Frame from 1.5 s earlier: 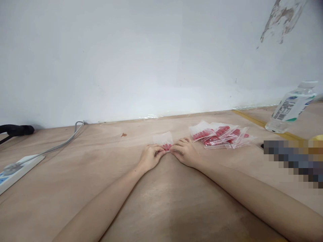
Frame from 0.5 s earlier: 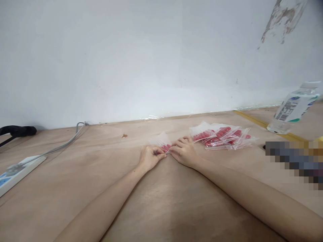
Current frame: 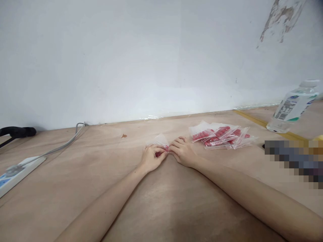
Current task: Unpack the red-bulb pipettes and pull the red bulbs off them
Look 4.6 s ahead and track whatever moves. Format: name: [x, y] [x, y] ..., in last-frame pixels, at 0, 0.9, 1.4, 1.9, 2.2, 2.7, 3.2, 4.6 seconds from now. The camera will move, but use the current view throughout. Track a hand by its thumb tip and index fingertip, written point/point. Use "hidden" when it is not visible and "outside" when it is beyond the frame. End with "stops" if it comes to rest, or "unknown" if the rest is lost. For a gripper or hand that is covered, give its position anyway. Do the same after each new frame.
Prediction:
clear zip bag: [162, 143] [161, 148] [166, 154] [165, 153] [165, 153] [164, 152] [163, 151] [152, 145]
bunch of red-bulb pipettes: hidden hidden hidden hidden hidden hidden [169, 150] [179, 141]
left hand: [167, 152]/[168, 154] [156, 143]/[157, 145] [163, 154]/[163, 147] [165, 158]/[167, 146] [165, 157]/[167, 146] [164, 156]/[165, 147] [164, 156]/[165, 146] [152, 149]/[149, 142]
right hand: [169, 151]/[170, 152] [167, 157]/[165, 158] [176, 147]/[176, 148] [176, 150]/[170, 145] [176, 148]/[169, 147] [173, 150]/[170, 148] [171, 153]/[169, 150] [177, 144]/[176, 142]

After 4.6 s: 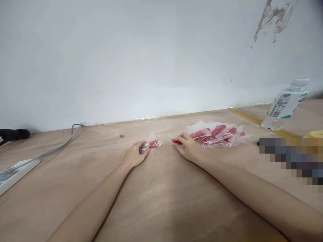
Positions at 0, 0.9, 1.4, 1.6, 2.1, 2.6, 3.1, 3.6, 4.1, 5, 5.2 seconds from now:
clear zip bag: [149, 145] [150, 160] [148, 160] [148, 161] [146, 158] [131, 157] [116, 158] [111, 160] stops
clear zip bag: [198, 130] [198, 130] [198, 130] [198, 130] [198, 130] [198, 130] [198, 130] [198, 130] [198, 130] [191, 148] [187, 169]
bunch of red-bulb pipettes: [151, 145] [152, 161] [155, 160] [156, 160] [162, 154] [166, 139] [166, 142] [167, 145] stops
left hand: [149, 149]/[146, 142] [147, 167]/[150, 154] [148, 165]/[152, 153] [148, 167]/[152, 153] [146, 165]/[146, 152] [132, 155]/[135, 149] [121, 148]/[121, 144] [168, 152]/[163, 142] [164, 151]/[169, 140] [167, 152]/[165, 140] [165, 158]/[166, 152]
right hand: [174, 143]/[173, 142] [166, 156]/[164, 155] [154, 167]/[156, 162] [159, 162]/[158, 162] [168, 155]/[163, 153] [168, 141]/[165, 139] [162, 150]/[164, 150] [180, 139]/[181, 138] [193, 142]/[189, 137] [190, 155]/[188, 156] [173, 168]/[173, 168]

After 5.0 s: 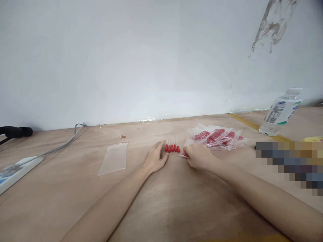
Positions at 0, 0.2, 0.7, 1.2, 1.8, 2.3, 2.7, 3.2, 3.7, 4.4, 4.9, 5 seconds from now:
clear zip bag: [192, 149] [188, 168] [181, 170] [181, 173] [179, 174] [178, 175] [178, 173] [178, 171] [177, 169] [176, 166] stops
left hand: [168, 153]/[167, 141] [166, 158]/[167, 153] [171, 167]/[166, 153] [169, 168]/[163, 152] [167, 168]/[164, 152] [167, 167]/[164, 153] [165, 162]/[161, 153] [164, 163]/[165, 170] [157, 166]/[155, 169] [167, 166]/[168, 162] [167, 164]/[171, 159] [168, 167]/[172, 160]
right hand: [190, 157]/[188, 157] [174, 169]/[174, 168] [173, 164]/[170, 162] [168, 162]/[158, 164] [169, 164]/[165, 166] [166, 171]/[160, 171] [168, 168]/[166, 170] [168, 167]/[166, 167] [174, 165]/[168, 164] [178, 168]/[175, 160] stops

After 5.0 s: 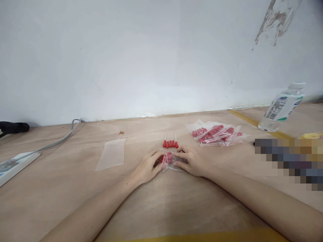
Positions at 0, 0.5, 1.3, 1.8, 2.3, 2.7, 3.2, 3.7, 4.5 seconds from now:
bunch of red-bulb pipettes: [167, 159] [161, 159] [150, 138] [160, 141] stops
bunch of red-bulb pipettes: hidden hidden [169, 159] [170, 159] [170, 159] [168, 160] [167, 161] [150, 153] [156, 141]
left hand: [166, 163]/[170, 155] [161, 163]/[163, 159] [152, 141]/[152, 136] [164, 149]/[161, 141] [154, 155]/[156, 154] [162, 160]/[160, 162] [165, 164]/[163, 158] [148, 155]/[146, 151] [152, 144]/[157, 144]

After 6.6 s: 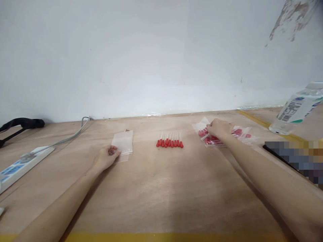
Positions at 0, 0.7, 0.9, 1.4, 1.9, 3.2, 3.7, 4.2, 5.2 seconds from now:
clear zip bag: [204, 130] [162, 169] [160, 165] [162, 166] [162, 168] [159, 168] [158, 166] [162, 163] [163, 162]
bunch of red-bulb pipettes: hidden hidden hidden hidden hidden hidden hidden [165, 161] [172, 157]
left hand: [120, 150]/[117, 149] [156, 155]/[157, 148] [169, 171]/[169, 149] [169, 159]/[175, 153] [172, 158]/[176, 160] [169, 159]/[172, 161] [163, 155]/[170, 157] [164, 168]/[167, 150] [163, 169]/[164, 153]
right hand: [208, 126]/[212, 127] [164, 157]/[166, 150] [167, 154]/[169, 147] [171, 163]/[175, 149] [170, 165]/[177, 151] [175, 161]/[172, 167] [177, 164]/[176, 166] [173, 159]/[168, 161] [173, 161]/[174, 155]

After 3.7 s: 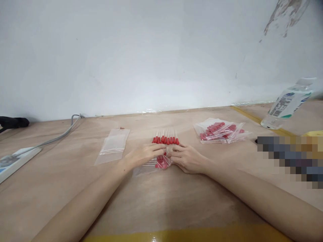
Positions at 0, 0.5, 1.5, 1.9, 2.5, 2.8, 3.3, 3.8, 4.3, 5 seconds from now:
clear zip bag: [154, 164] [157, 161] [159, 160] [159, 160] [159, 160] [160, 160] [159, 160] [157, 160] [153, 167] [152, 168]
bunch of red-bulb pipettes: hidden [161, 159] [168, 155] [185, 143] [182, 135] [180, 136] stops
red-bulb pipette: hidden hidden [161, 166] [162, 165] [161, 164] [161, 164] [162, 164] [170, 155] [180, 128] [182, 136]
left hand: [159, 153]/[166, 154] [160, 166]/[163, 147] [159, 167]/[160, 151] [158, 168]/[159, 152] [158, 168]/[160, 152] [158, 168]/[160, 152] [158, 167]/[160, 152] [157, 170]/[160, 153] [159, 167]/[167, 156] [159, 166]/[166, 156]
right hand: [173, 162]/[172, 163] [169, 156]/[164, 159] [169, 159]/[170, 153] [189, 144]/[185, 139] [185, 139]/[178, 133] [182, 143]/[179, 131] [171, 161]/[169, 160] [174, 155]/[172, 154] [183, 131]/[183, 129] [189, 128]/[191, 129]

